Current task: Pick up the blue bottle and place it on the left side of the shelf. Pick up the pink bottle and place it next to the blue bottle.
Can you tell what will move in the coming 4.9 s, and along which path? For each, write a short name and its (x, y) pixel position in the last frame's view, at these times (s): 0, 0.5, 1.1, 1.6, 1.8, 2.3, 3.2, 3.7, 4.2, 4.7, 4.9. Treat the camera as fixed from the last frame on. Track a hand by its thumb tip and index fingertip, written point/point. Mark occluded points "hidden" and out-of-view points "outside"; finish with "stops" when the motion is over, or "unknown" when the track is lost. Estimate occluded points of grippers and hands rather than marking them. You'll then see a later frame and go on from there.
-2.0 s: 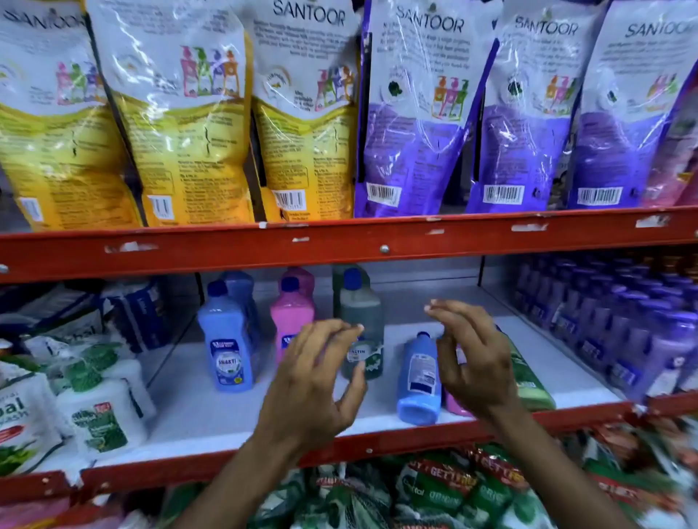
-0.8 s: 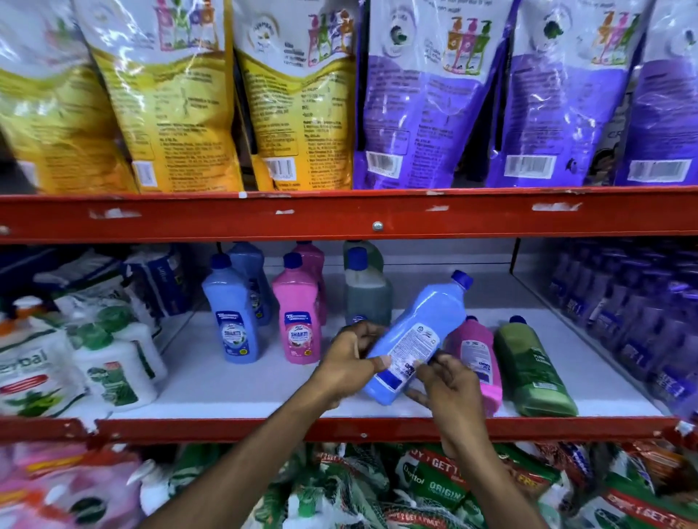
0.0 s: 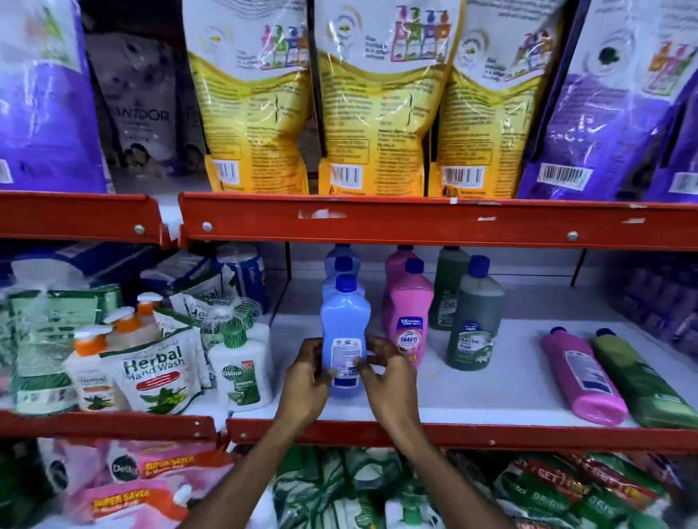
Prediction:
blue cleaner bottle: (345, 336) (345, 339) (344, 340) (343, 344) (341, 349) stops
pink cleaner bottle: (583, 374) (583, 374) (583, 374) (583, 374) (583, 374) (583, 374) (587, 372) (574, 370) (486, 341) (421, 339) (420, 340)
left hand: (327, 373)/(331, 346) (304, 376)/(328, 363) (334, 381)/(324, 354) (327, 385)/(327, 360) (325, 390)/(328, 365) (327, 392)/(329, 364) (553, 372)/(548, 377) (573, 376)/(581, 370) (475, 371)/(478, 339) (414, 371)/(407, 346) (403, 376)/(405, 347)
right hand: (358, 361)/(359, 339) (342, 388)/(351, 340) (357, 371)/(354, 349) (356, 386)/(355, 364) (354, 392)/(355, 371) (355, 394)/(356, 372) (611, 378)/(609, 388) (603, 378)/(594, 379) (521, 359)/(521, 339) (444, 362)/(448, 339) (442, 376)/(449, 354)

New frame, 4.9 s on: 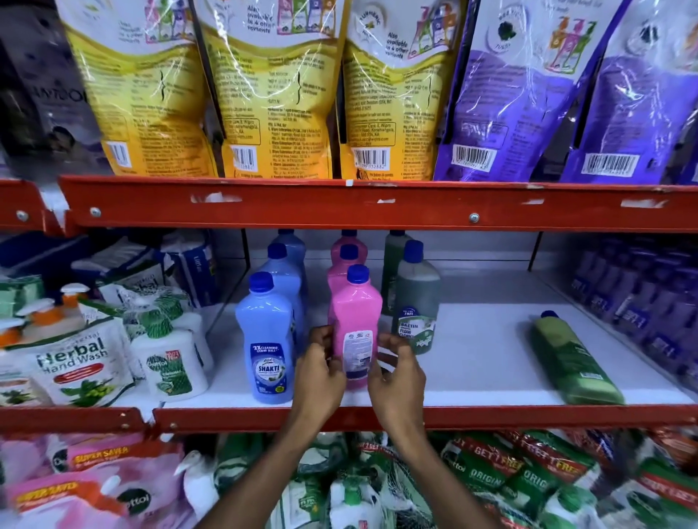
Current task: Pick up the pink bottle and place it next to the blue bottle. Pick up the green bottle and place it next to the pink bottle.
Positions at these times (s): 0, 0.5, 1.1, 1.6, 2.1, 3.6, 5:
pink cleaner bottle: (356, 326) (353, 327) (352, 332) (352, 338) stops
green cleaner bottle: (574, 360) (574, 360) (574, 360) (574, 360) (574, 360) (446, 322) (425, 327)
left hand: (334, 362)/(337, 333) (329, 369)/(332, 340) (339, 372)/(336, 349) (339, 383)/(335, 363) (354, 381)/(349, 355) (440, 363)/(426, 327) (420, 365)/(409, 351)
right hand: (372, 361)/(381, 339) (354, 364)/(361, 330) (368, 374)/(362, 349) (365, 381)/(363, 358) (419, 372)/(414, 349) (460, 365)/(464, 333) (450, 363)/(434, 335)

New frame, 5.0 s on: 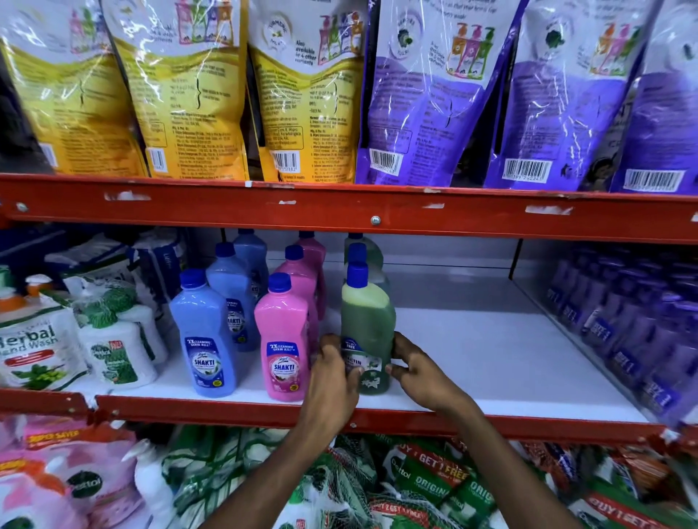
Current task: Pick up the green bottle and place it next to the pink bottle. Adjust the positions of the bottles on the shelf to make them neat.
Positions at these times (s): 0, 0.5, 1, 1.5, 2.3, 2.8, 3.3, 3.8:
left hand: (357, 367)/(345, 352) (364, 377)/(351, 355) (364, 386)/(351, 369) (366, 390)/(351, 371) (278, 385)/(275, 362) (262, 389)/(260, 366) (207, 378)/(200, 355) (204, 376)/(199, 353)
right hand: (388, 366)/(375, 338) (385, 379)/(381, 356) (385, 386)/(381, 365) (386, 386)/(382, 365) (301, 384)/(298, 367) (303, 386)/(316, 360) (228, 381)/(226, 364) (225, 382)/(222, 367)

